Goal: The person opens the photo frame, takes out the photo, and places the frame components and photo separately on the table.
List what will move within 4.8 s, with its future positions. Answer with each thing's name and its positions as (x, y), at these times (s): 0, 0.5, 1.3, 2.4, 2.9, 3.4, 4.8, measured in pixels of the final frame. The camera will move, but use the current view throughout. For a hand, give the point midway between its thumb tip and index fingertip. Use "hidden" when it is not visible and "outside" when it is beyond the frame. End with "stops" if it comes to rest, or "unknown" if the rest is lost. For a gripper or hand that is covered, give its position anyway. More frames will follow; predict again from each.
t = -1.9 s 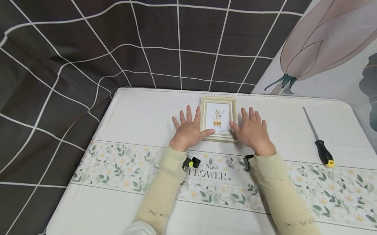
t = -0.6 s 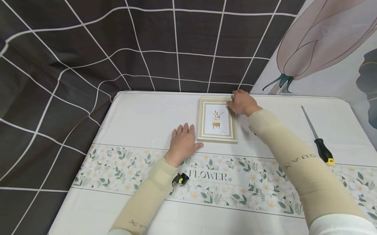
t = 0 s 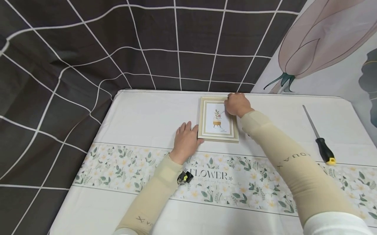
cream photo frame: (218, 119) (218, 119) (217, 115) (217, 108) (217, 106) (218, 108) (219, 100)
left hand: (203, 133) (202, 133) (200, 128) (203, 115) (207, 115) (212, 117) (204, 114)
right hand: (232, 99) (232, 98) (229, 90) (228, 84) (227, 84) (227, 81) (229, 75)

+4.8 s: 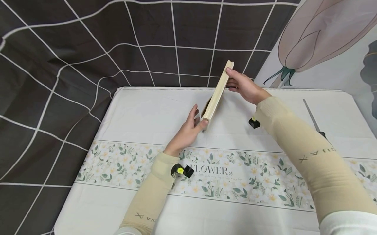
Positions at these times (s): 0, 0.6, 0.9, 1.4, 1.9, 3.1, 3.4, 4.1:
cream photo frame: (217, 95) (219, 94) (219, 95) (219, 97) (217, 101) (216, 106) (216, 108) (218, 111)
left hand: (203, 111) (204, 113) (203, 114) (203, 115) (202, 116) (202, 119) (203, 120) (206, 123)
right hand: (228, 70) (229, 72) (230, 73) (233, 74) (234, 77) (238, 83) (239, 84) (240, 90)

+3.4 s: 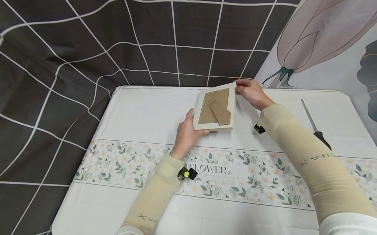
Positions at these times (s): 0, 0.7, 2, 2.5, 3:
cream photo frame: (215, 107) (217, 111) (218, 116) stops
left hand: (202, 119) (205, 122) stops
right hand: (238, 84) (239, 90) (238, 97) (237, 98) (242, 97)

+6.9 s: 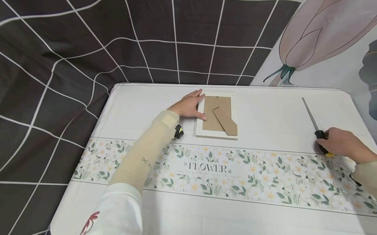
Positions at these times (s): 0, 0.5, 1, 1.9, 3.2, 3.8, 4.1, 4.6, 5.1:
black and yellow screwdriver: hidden hidden hidden (273, 119) (243, 122) (245, 120) (246, 118) (245, 119) (239, 120)

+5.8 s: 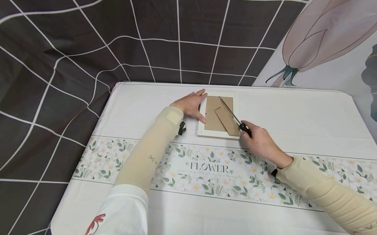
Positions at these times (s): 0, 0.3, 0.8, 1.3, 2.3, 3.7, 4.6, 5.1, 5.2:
right hand: (246, 125) (245, 125) (244, 125) (244, 127) (244, 126) (240, 130) stops

